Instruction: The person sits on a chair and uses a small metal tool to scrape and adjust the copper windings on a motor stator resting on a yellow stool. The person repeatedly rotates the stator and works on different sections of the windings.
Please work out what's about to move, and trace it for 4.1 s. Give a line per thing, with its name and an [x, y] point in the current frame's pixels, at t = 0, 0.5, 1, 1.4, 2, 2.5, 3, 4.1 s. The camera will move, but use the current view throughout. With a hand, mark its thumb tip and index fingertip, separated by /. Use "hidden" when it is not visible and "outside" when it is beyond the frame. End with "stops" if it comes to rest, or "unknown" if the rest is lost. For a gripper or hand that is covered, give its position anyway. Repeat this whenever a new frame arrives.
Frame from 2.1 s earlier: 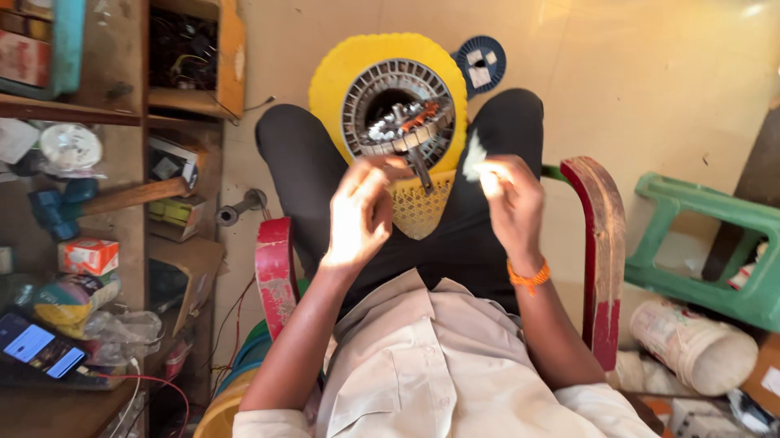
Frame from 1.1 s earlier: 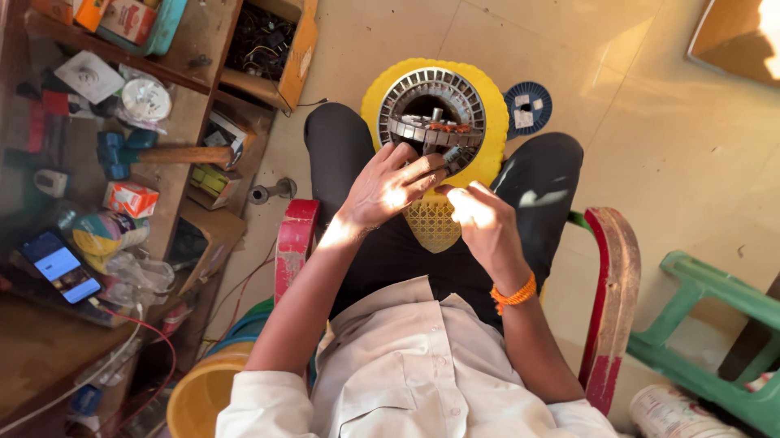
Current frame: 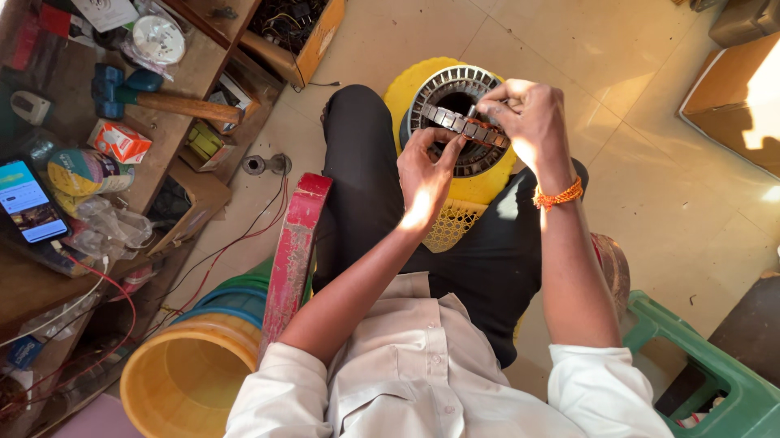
thin wire-winding tool: [474, 111] [502, 128] [482, 148] [457, 179] [474, 147] [480, 106] [501, 103] [500, 161]
left hand: [460, 138]/[452, 139] [462, 148]/[480, 120] [458, 150]/[477, 120] [449, 165]/[480, 148] [461, 159]/[456, 148] [461, 141]/[459, 147] [477, 142]/[479, 122] [471, 152]/[482, 118]
right hand: [486, 103]/[487, 100] [508, 123]/[510, 123] [484, 156]/[487, 149] [462, 181]/[462, 179] [485, 147]/[488, 141] [488, 104]/[492, 99] [508, 99]/[515, 96] [499, 166]/[495, 154]

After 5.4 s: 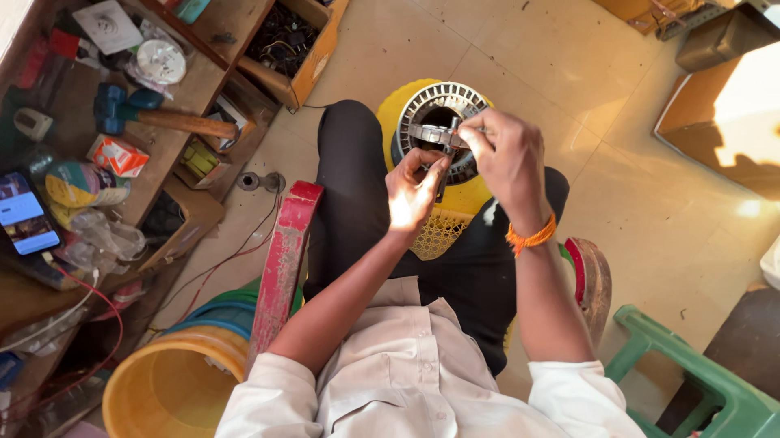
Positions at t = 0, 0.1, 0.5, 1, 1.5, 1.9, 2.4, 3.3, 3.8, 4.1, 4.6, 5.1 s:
thin wire-winding tool: [459, 130] [455, 125] [486, 116] [477, 143] [457, 184] [486, 156] [463, 107] [493, 159] [461, 199] [475, 163] [469, 112] [502, 124]
left hand: [446, 160]/[444, 165] [446, 154]/[446, 160] [457, 153]/[451, 158] [465, 159]/[479, 117] [446, 173]/[473, 159] [448, 167]/[444, 164] [445, 152]/[445, 160] [458, 162]/[477, 135] [449, 175]/[474, 165] [454, 168]/[447, 164] [454, 148]/[451, 153] [466, 157]/[478, 128]
right hand: [464, 129]/[468, 129] [463, 119]/[466, 118] [492, 114]/[494, 110] [483, 148]/[485, 145] [462, 184]/[462, 182] [494, 157]/[497, 157] [468, 104]/[472, 103] [499, 161]/[501, 161] [465, 198]/[468, 198] [486, 167]/[489, 164] [475, 110]/[481, 109] [507, 126]/[508, 126]

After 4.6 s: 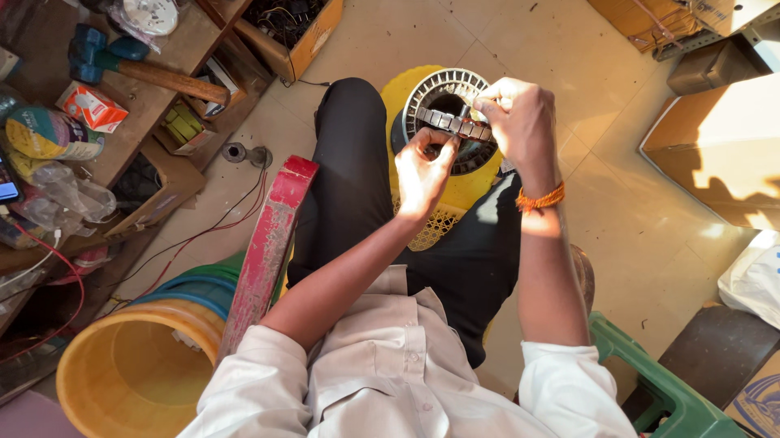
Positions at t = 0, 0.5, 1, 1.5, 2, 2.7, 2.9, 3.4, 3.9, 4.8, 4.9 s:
thin wire-winding tool: [474, 103] [506, 120] [470, 164] [473, 189] [471, 112] [504, 114] [500, 139] [492, 141] [452, 161] [472, 149] [472, 135]
left hand: [455, 138]/[451, 144] [468, 149]/[483, 120] [465, 153]/[484, 125] [445, 176]/[452, 165] [457, 141]/[455, 146] [478, 155]/[491, 124] [469, 148]/[483, 120] [461, 151]/[479, 122] [468, 137]/[484, 108] [457, 160]/[458, 152] [456, 152]/[458, 146]
right hand: [481, 102]/[486, 102] [510, 122]/[511, 123] [469, 162]/[470, 157] [476, 189]/[480, 188] [478, 106]/[482, 106] [510, 112]/[512, 117] [505, 139]/[508, 137] [489, 144]/[487, 137] [458, 167]/[456, 164] [488, 149]/[491, 145] [482, 136]/[484, 134]

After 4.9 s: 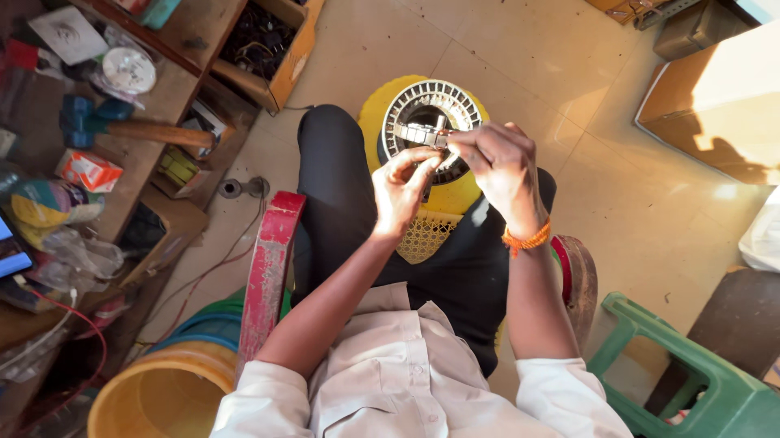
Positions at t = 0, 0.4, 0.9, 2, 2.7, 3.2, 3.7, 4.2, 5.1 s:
thin wire-winding tool: [447, 144] [449, 122] [483, 117] [438, 191] [451, 122] [456, 99] [488, 117] [475, 138] [461, 194]
left hand: [438, 160]/[439, 155] [438, 156]/[441, 159] [453, 159]/[465, 133] [439, 178]/[461, 163] [442, 152]/[442, 154] [448, 146]/[443, 150] [455, 163]/[466, 127] [449, 154]/[460, 122] [433, 177]/[447, 164]
right hand: [457, 143]/[459, 141] [461, 120]/[459, 116] [490, 112]/[491, 114] [448, 189]/[446, 189] [460, 117]/[461, 116] [461, 100]/[463, 100] [492, 116]/[493, 115] [475, 140]/[475, 139] [462, 191]/[465, 192]

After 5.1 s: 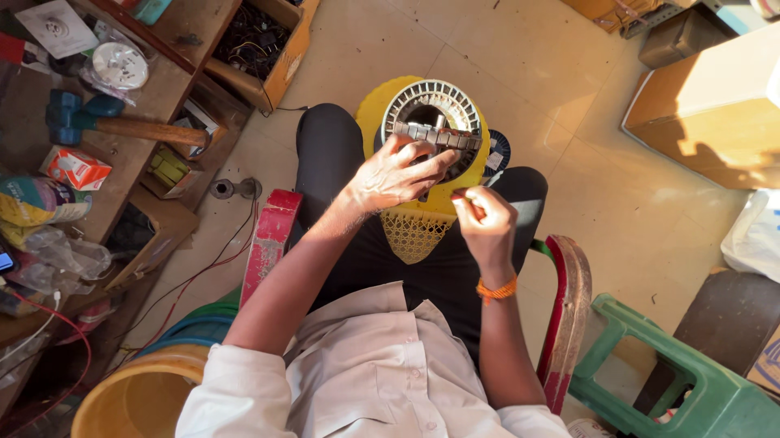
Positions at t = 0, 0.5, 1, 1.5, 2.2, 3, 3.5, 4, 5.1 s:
thin wire-winding tool: [457, 196] [443, 126] [475, 106] [476, 138] [445, 184] [450, 126] [462, 101] [486, 104] [457, 196]
left hand: [430, 179]/[443, 166] [433, 156]/[432, 159] [440, 149]/[435, 149] [446, 162]/[461, 130] [436, 172]/[463, 153] [439, 154]/[436, 159] [447, 143]/[444, 148] [455, 156]/[470, 122] [430, 191]/[443, 175]
right hand: [458, 194]/[462, 194] [449, 121]/[452, 122] [479, 101]/[483, 104] [482, 137]/[485, 137] [449, 186]/[448, 182] [457, 123]/[461, 124] [470, 96]/[472, 97] [490, 102]/[495, 104] [460, 199]/[467, 200]

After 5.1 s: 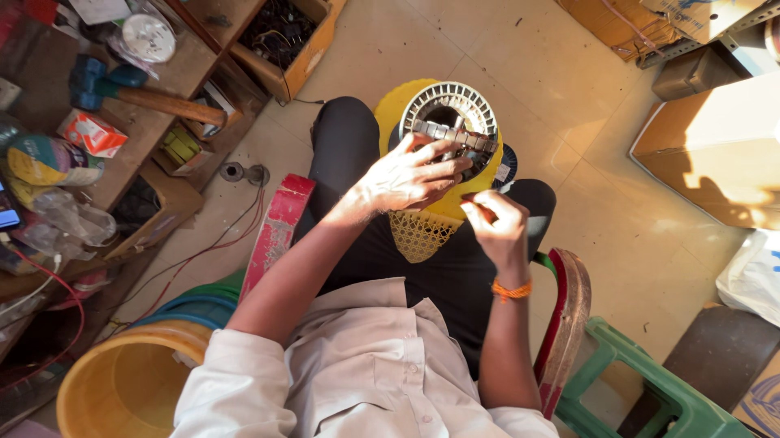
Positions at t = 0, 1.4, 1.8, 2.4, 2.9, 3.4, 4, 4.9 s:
thin wire-winding tool: [466, 200] [495, 108] [515, 123] [463, 183] [460, 196] [459, 130] [496, 109] [464, 170]
left hand: [440, 193]/[455, 178] [455, 148]/[451, 144] [460, 156]/[475, 131] [462, 156]/[475, 128] [441, 181]/[454, 170] [447, 155]/[441, 156] [460, 142]/[444, 147] [462, 155]/[475, 127]
right hand: [469, 203]/[475, 205] [502, 102]/[506, 103] [528, 120]/[529, 125] [465, 184]/[468, 182] [463, 197]/[467, 197] [467, 126]/[474, 129] [500, 104]/[504, 107] [465, 170]/[467, 168]

